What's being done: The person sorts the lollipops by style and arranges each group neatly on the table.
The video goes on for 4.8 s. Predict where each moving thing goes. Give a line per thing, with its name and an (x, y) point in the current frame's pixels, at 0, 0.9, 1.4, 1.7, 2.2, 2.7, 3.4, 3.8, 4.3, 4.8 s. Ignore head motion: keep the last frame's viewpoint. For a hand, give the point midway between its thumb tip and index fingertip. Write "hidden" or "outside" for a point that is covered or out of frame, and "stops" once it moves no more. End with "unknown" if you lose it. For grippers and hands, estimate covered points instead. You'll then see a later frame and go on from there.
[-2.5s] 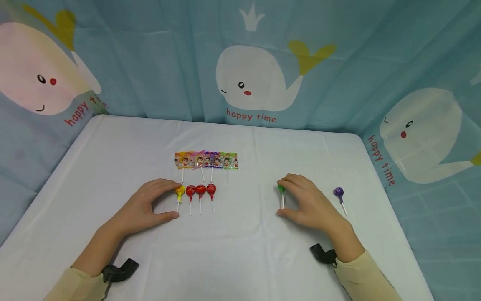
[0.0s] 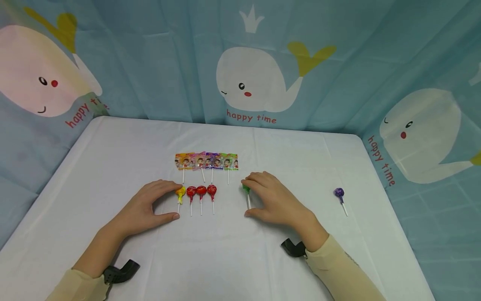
green round lollipop: (247, 191) (235, 192) (230, 192) (226, 192) (221, 192) stops
right hand: (239, 200) (228, 200) (222, 200) (218, 201) (213, 201) (212, 201) (212, 203) (212, 202) (212, 201) (213, 199)

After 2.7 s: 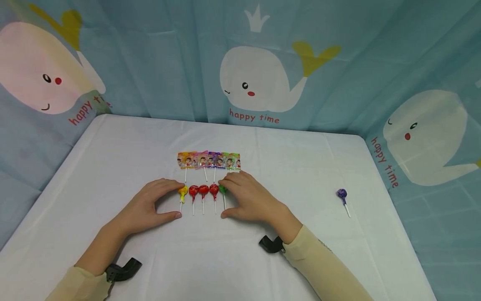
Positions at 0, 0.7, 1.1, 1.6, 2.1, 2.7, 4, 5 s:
right hand: (215, 201) (214, 203) (215, 202) (214, 200) (216, 198) (218, 196) (241, 195) (259, 195)

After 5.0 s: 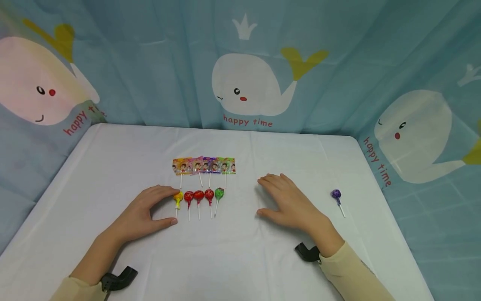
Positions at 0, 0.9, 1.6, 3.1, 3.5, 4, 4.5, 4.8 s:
right hand: (254, 198) (269, 198) (281, 197) (302, 197) (310, 197) (317, 197) (325, 200) (326, 202)

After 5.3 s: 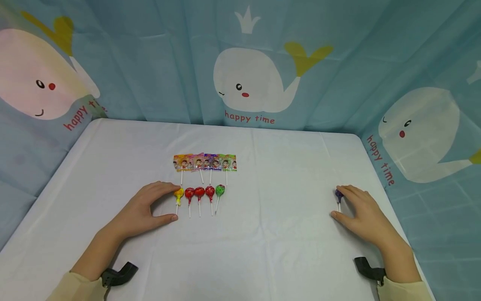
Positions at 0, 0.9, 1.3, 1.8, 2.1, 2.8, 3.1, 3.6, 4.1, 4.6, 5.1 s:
purple round lollipop: (339, 196) (338, 196) (339, 196) (339, 196) (336, 194) (327, 191) (322, 190) (316, 189) (312, 186) (303, 182) (293, 180)
right hand: (332, 202) (332, 201) (332, 202) (332, 202) (330, 200) (320, 198) (315, 197) (309, 196) (305, 194) (296, 191) (287, 189)

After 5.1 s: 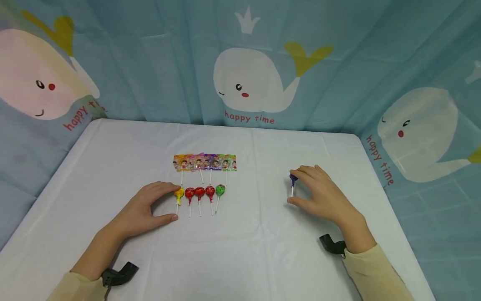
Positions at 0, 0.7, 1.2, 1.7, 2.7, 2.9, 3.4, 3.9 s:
purple round lollipop: (293, 180) (280, 178) (270, 181) (260, 179) (239, 185) (237, 186) (232, 191) (229, 194)
right hand: (287, 188) (273, 187) (262, 190) (253, 189) (232, 194) (229, 196) (224, 200) (221, 203)

